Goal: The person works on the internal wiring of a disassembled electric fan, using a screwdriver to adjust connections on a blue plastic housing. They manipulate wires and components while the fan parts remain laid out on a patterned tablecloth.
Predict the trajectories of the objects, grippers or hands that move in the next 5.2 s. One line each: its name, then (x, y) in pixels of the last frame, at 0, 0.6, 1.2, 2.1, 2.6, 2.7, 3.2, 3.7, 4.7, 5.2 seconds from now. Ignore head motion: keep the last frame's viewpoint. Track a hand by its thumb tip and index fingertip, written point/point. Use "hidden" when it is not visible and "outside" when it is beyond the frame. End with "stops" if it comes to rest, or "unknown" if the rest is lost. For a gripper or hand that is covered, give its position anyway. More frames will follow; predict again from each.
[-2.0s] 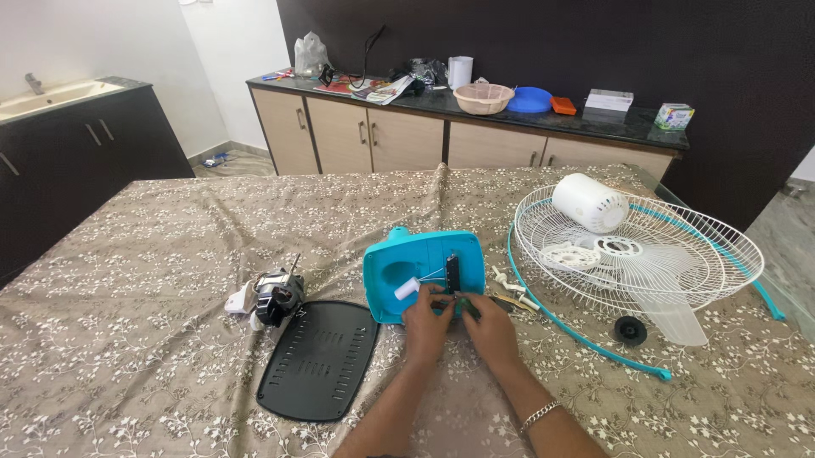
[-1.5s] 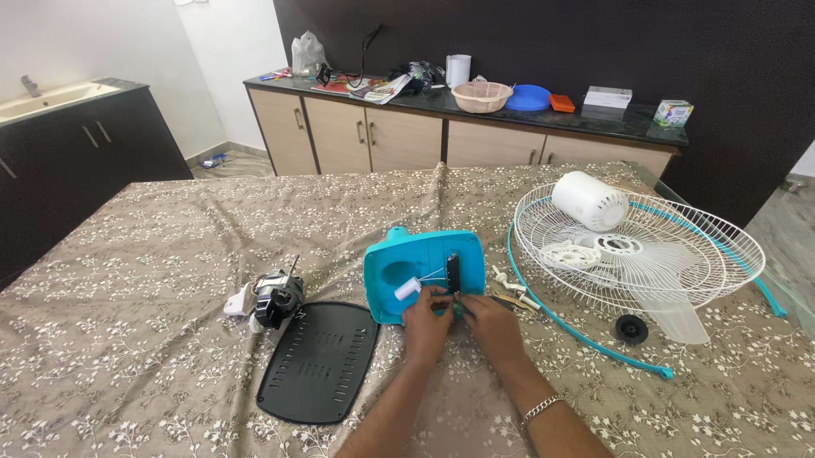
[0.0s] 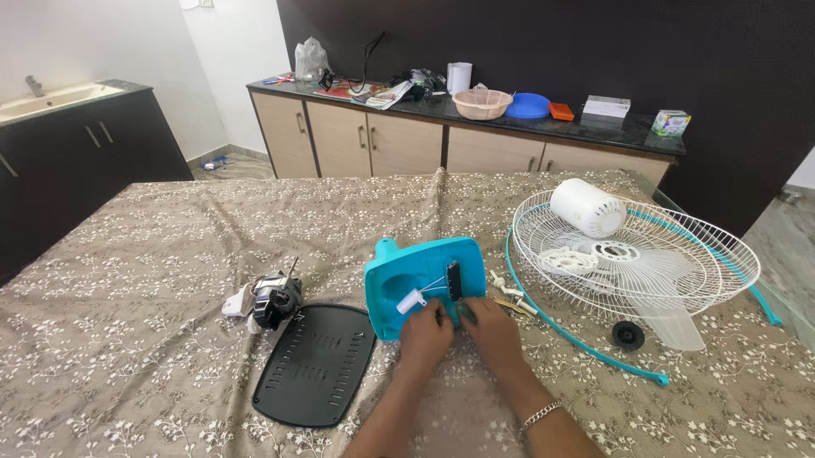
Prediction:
left hand: (444, 317)/(442, 316) (444, 318)/(442, 317) (443, 316)/(441, 316) (442, 318)/(442, 315) (443, 317)/(441, 316) (443, 317)/(441, 316) (444, 316)/(442, 316) (443, 316)/(442, 317) (450, 308)/(448, 300) (456, 308)/(446, 298)

